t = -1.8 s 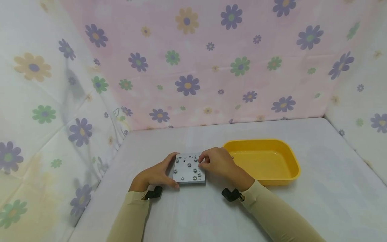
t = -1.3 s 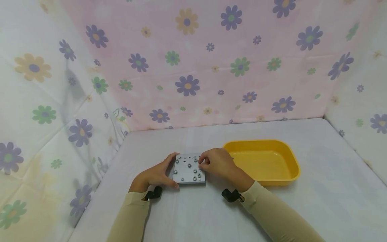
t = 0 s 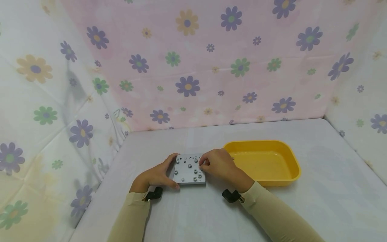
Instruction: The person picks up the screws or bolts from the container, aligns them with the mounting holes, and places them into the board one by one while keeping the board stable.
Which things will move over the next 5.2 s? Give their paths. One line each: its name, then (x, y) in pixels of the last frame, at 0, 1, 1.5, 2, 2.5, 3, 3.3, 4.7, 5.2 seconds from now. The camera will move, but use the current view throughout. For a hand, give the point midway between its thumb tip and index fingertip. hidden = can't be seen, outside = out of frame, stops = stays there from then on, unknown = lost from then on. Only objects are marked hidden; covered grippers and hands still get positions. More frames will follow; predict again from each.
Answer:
right hand: (196, 167) (197, 167) (197, 167) (197, 168) (201, 165) (207, 160) (212, 158) (231, 154) (231, 156)

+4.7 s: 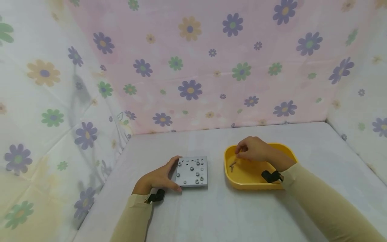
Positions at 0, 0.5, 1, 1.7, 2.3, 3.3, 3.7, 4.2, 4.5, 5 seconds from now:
small silver bolt: (233, 163) (233, 163) (233, 163) (233, 163) (233, 165) (233, 165) (234, 164) (232, 162) (232, 157) (229, 153)
right hand: (232, 156) (233, 159) (233, 161) (232, 163) (232, 164) (233, 164) (233, 162) (231, 159) (229, 155) (226, 150)

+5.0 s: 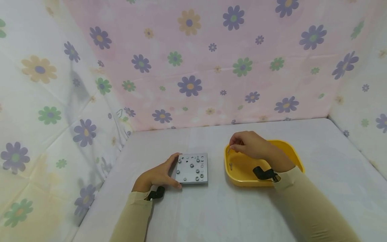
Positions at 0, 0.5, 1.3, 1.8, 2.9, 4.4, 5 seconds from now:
small silver bolt: (229, 151) (226, 145) (219, 141) (209, 140) (200, 148) (201, 155) (202, 156)
right hand: (227, 148) (224, 143) (216, 138) (206, 137) (196, 145) (197, 154) (198, 155)

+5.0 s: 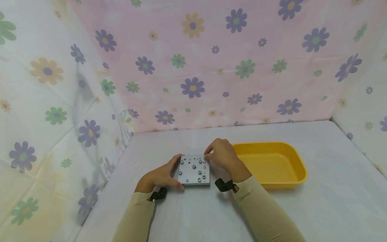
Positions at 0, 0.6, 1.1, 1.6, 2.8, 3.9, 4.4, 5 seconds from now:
right hand: (201, 156) (201, 155) (201, 153) (206, 155) (229, 159) (232, 168) stops

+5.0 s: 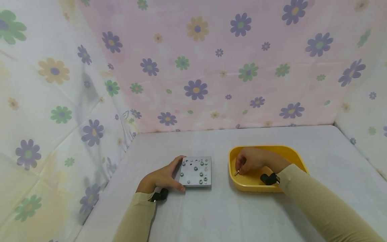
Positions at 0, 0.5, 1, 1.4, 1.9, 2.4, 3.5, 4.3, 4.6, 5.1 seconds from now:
small silver bolt: (237, 173) (237, 172) (236, 166) (233, 159) (223, 154) (209, 150) (188, 156) (186, 159) stops
right hand: (235, 172) (234, 169) (232, 162) (230, 157) (221, 153) (208, 149) (184, 154) (182, 158) stops

